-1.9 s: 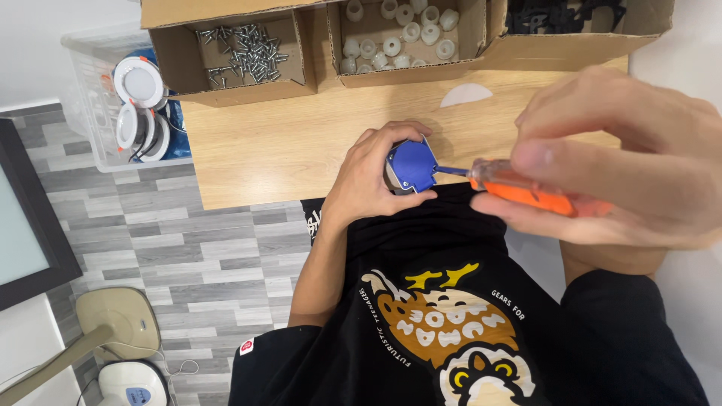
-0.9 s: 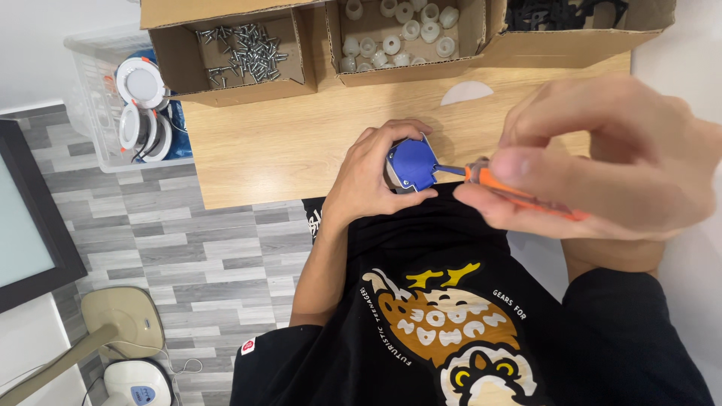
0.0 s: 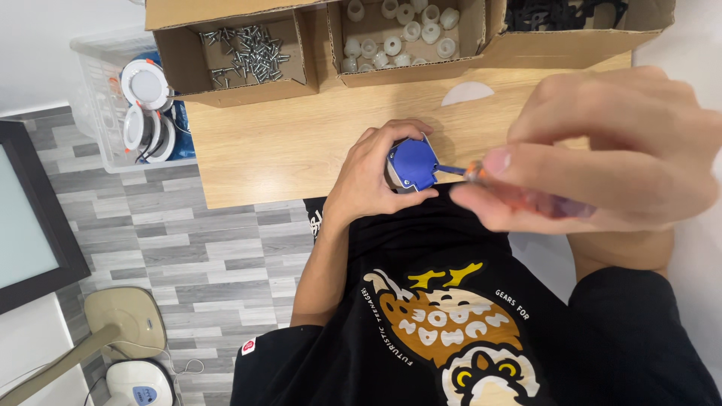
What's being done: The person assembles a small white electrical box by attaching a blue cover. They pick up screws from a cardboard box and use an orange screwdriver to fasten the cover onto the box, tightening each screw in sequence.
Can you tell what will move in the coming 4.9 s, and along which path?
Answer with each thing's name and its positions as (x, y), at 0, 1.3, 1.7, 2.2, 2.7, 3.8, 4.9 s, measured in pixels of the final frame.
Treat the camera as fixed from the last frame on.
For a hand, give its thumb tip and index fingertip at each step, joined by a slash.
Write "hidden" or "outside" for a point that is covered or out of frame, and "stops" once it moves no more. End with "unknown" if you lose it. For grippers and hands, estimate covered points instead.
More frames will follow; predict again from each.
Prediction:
white electrical box with blue cover: (412, 165) (412, 163) (414, 164) (414, 163) (410, 163) (418, 148) (416, 154)
orange-handled screwdriver: (483, 177) (480, 177) (489, 183) (478, 186) (525, 160) (457, 119) (450, 126)
left hand: (439, 196)/(420, 140) (433, 191)/(422, 137) (439, 196)/(423, 140) (441, 203)/(423, 140) (438, 196)/(419, 137) (434, 187)/(394, 124) (424, 197)/(404, 110)
right hand: (455, 176)/(496, 158) (423, 181)/(493, 156) (587, 186)/(513, 202) (479, 230)/(493, 188) (534, 201)/(527, 135) (482, 127)/(501, 103) (431, 179)/(445, 123)

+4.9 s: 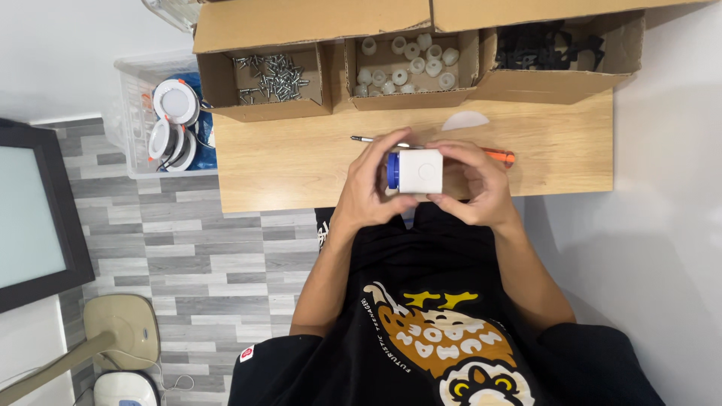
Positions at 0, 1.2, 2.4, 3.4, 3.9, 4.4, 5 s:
left hand: (421, 208)/(406, 132) (424, 198)/(418, 155) (427, 202)/(409, 136) (421, 190)/(412, 142) (422, 196)/(417, 156) (421, 194)/(409, 140) (432, 217)/(417, 130)
right hand: (428, 195)/(442, 145) (450, 186)/(442, 128) (436, 192)/(443, 139) (429, 198)/(434, 164) (437, 193)/(439, 134) (433, 196)/(437, 164) (437, 196)/(443, 149)

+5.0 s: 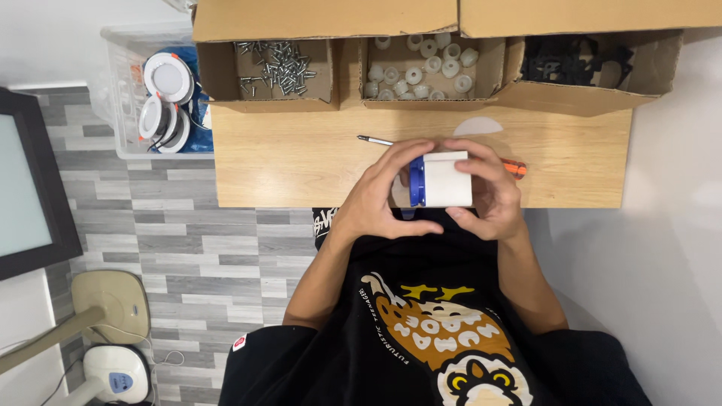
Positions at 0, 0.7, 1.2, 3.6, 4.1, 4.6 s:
white electrical box with blue cover: (440, 180) (323, 174) (114, 111) hidden hidden hidden
orange-handled screwdriver: (463, 158) (463, 158) (463, 158) (463, 158) (438, 144) (447, 140)
blue socket cover with black terminal block: hidden hidden hidden hidden (389, 183) (410, 187)
left hand: (442, 233)/(433, 142) (328, 202)/(292, 157) (125, 119)/(82, 107) outside (399, 207)/(373, 182) (424, 205)/(385, 205)
right hand: (446, 209)/(457, 161) (444, 196)/(469, 159) (431, 189)/(443, 158) (441, 190)/(437, 182) (449, 156)/(449, 149) (553, 78)/(558, 63)

